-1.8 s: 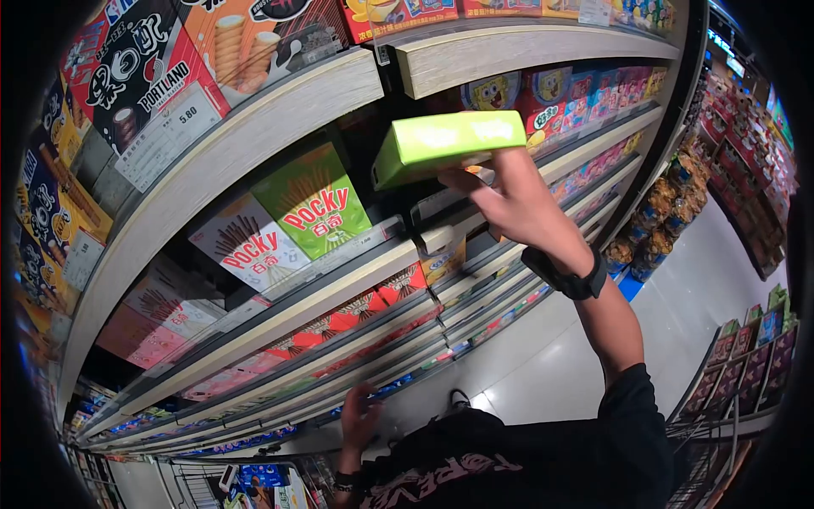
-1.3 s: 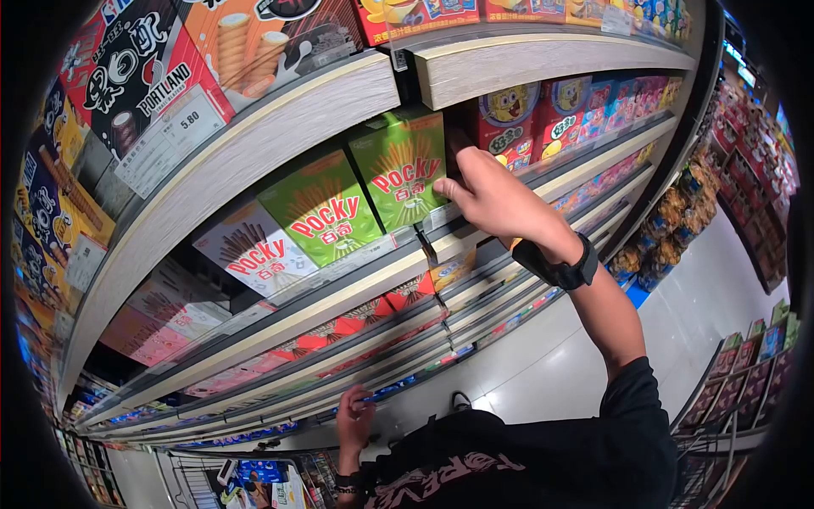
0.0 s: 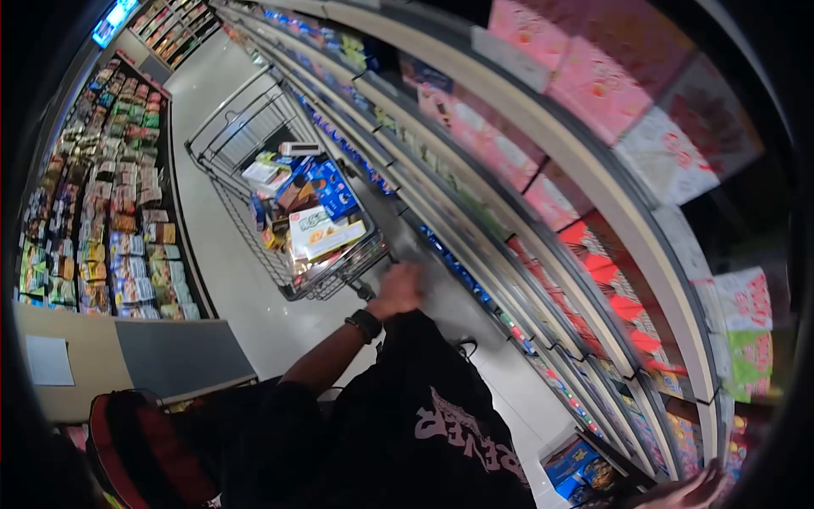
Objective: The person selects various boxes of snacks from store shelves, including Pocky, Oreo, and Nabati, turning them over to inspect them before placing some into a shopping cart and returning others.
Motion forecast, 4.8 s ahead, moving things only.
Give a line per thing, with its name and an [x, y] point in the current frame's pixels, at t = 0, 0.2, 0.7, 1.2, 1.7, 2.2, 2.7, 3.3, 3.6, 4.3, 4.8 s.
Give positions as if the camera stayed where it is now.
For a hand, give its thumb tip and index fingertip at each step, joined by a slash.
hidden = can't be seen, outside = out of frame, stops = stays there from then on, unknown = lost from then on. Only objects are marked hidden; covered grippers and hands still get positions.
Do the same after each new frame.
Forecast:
white Pocky box: [261, 172] [261, 172] [261, 172] [261, 172] [269, 175] [365, 233] [458, 256] [778, 199] [774, 190] [760, 186] [738, 192]
metal shopping cart with snack boxes: [286, 191] [281, 184] [265, 172] [292, 168] [292, 168] [292, 168] [292, 168] [301, 171] stops
left hand: [416, 293]/[421, 268] [348, 272]/[338, 243] [322, 277]/[334, 264] [278, 184]/[276, 182] [277, 182]/[268, 186] [359, 225]/[369, 231] [450, 269]/[470, 294] [367, 272]/[387, 250] [371, 271]/[387, 254] stops

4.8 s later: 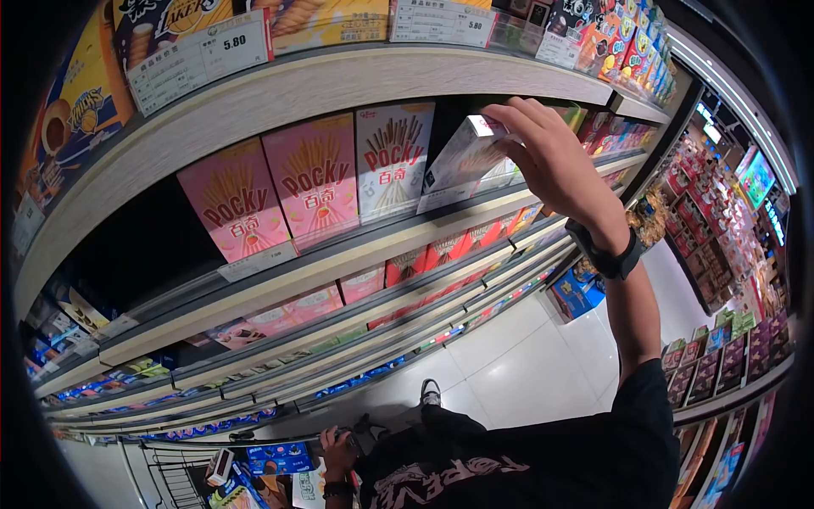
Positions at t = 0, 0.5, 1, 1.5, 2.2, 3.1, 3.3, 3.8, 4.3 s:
white Pocky box: [462, 160] [454, 152] hidden hidden hidden hidden hidden [423, 280] [423, 280]
blue and pink Oreo wafer roll box: hidden hidden hidden outside outside outside outside [156, 429] [163, 388]
metal shopping cart with snack boxes: [235, 475] [236, 475] [228, 483] [219, 504] [216, 496] stops
left hand: [355, 448]/[349, 435] [354, 449]/[350, 435] [346, 452]/[338, 436] [311, 479]/[303, 465] outside outside outside [185, 422]/[161, 398] [197, 360]/[152, 361]
right hand: [506, 143]/[491, 115] [485, 129]/[477, 114] [518, 162]/[502, 125] outside outside [447, 436]/[448, 433] [427, 435]/[425, 431] [407, 439]/[403, 434] [450, 445]/[447, 439]

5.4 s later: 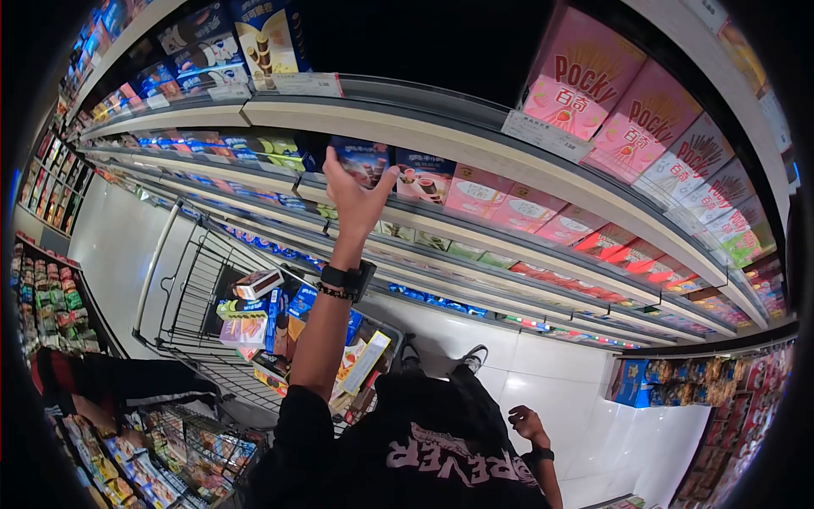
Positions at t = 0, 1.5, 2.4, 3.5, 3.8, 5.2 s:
long blue and cream Oreo box: [273, 321] [275, 318] [409, 291] [479, 320] [472, 318] [303, 310]
metal shopping cart with snack boxes: [265, 324] [265, 324] [252, 322] [275, 338] [270, 336] [213, 317]
left hand: [395, 170]/[330, 147] [287, 337]/[283, 340] [402, 378]/[388, 344] [384, 439]/[357, 424] [384, 404]/[352, 422] [306, 363]/[281, 353]
right hand: [510, 418]/[511, 413] [518, 419]/[515, 412] [439, 331]/[434, 313] [506, 332]/[498, 326] [504, 328]/[497, 321] [334, 307]/[336, 302]

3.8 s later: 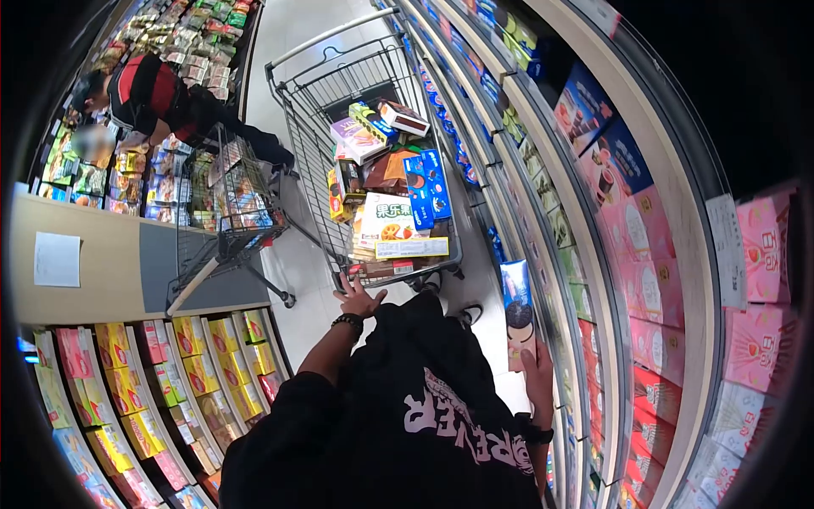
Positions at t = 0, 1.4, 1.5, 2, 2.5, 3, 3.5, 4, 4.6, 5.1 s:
long blue and cream Oreo box: [519, 314] [409, 159] [410, 154] [419, 64] [414, 36] [414, 18] [396, 4] outside outside outside
metal shopping cart with snack boxes: [371, 159] [349, 111] [350, 109] [356, 89] [361, 86] [360, 84] [356, 86] [355, 89] [353, 90] [365, 101]
left hand: [387, 293]/[352, 278] [374, 205]/[365, 180] [376, 199]/[369, 176] [381, 172]/[375, 152] [375, 164]/[378, 160] [373, 155]/[378, 156] [374, 163]/[382, 162] [375, 159]/[381, 158] [366, 148]/[370, 148] [380, 169]/[384, 158]
right hand: [526, 352]/[528, 340] [440, 186]/[446, 185] [442, 180]/[446, 180] [434, 95]/[448, 86] [423, 56]/[435, 58] [423, 35]/[434, 40] [402, 14]/[418, 17] outside outside outside

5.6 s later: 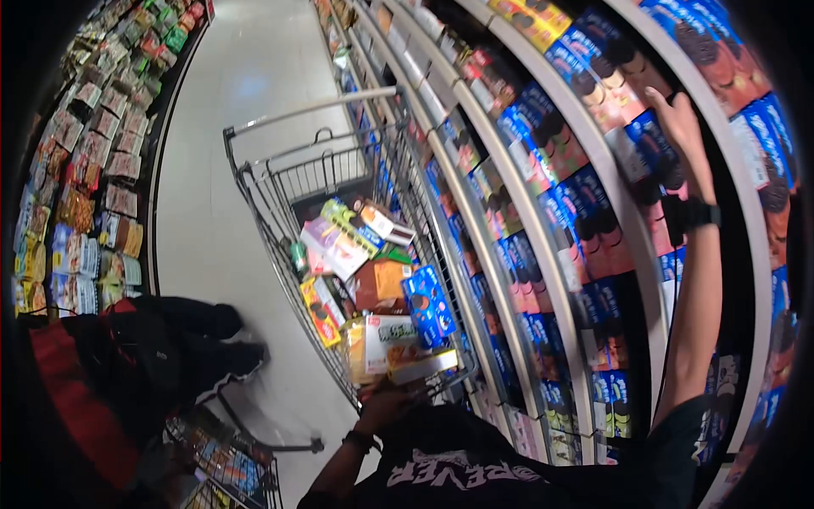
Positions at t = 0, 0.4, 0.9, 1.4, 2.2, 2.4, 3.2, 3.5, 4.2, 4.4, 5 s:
green SpongeBob biscuit box: [299, 257] [299, 257] [288, 251] [278, 245] [382, 339] [439, 403] [520, 504] outside outside outside outside
metal shopping cart with snack boxes: [354, 255] [436, 381] stops
left hand: [413, 406]/[410, 403] [315, 265]/[297, 257] [310, 243]/[320, 244] [293, 241]/[299, 250] [362, 354]/[349, 335] [420, 417]/[411, 396] [515, 480]/[535, 478] outside outside outside outside
right hand: [650, 90]/[670, 103] [489, 398]/[481, 377] [511, 464]/[510, 462] [495, 469]/[495, 467] [493, 466]/[493, 458] [494, 461]/[497, 450] outside/[526, 505] outside outside outside outside

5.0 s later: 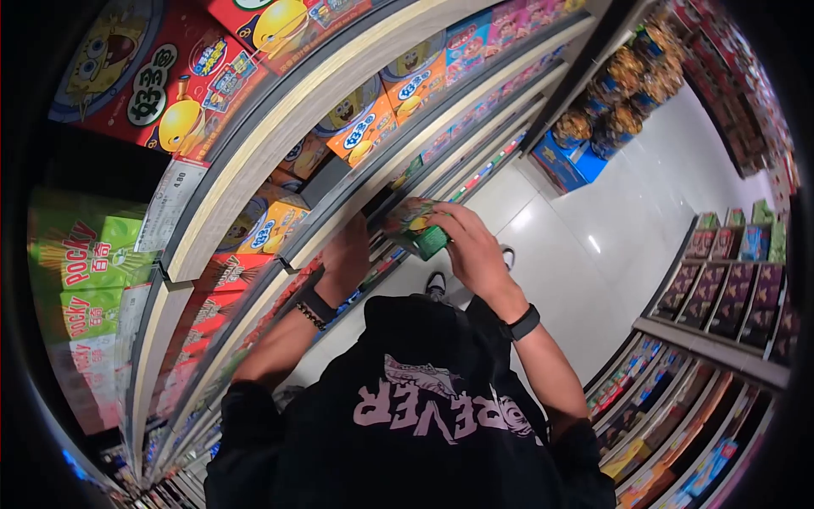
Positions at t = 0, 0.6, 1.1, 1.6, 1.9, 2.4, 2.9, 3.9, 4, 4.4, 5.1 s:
green SpongeBob biscuit box: [418, 229] [411, 207] [471, 202] [478, 194] [403, 215] [393, 215] [386, 215] [367, 209] hidden hidden hidden
left hand: [360, 240]/[356, 210] [365, 234]/[358, 228] [395, 201]/[381, 182] [401, 204]/[385, 189] [386, 255]/[370, 233] [389, 245]/[369, 224] [386, 238]/[362, 218] [373, 272]/[354, 253] [377, 275]/[359, 257] [371, 277]/[356, 252] [374, 196]/[364, 184]
right hand: [456, 242]/[436, 222] [454, 204]/[431, 192] [508, 202]/[492, 181] [518, 202]/[507, 173] [446, 213]/[425, 197] [427, 210]/[403, 200] [414, 213]/[392, 202] [386, 203]/[372, 193] [385, 197]/[375, 189] [396, 195]/[388, 181] [414, 150]/[400, 140]

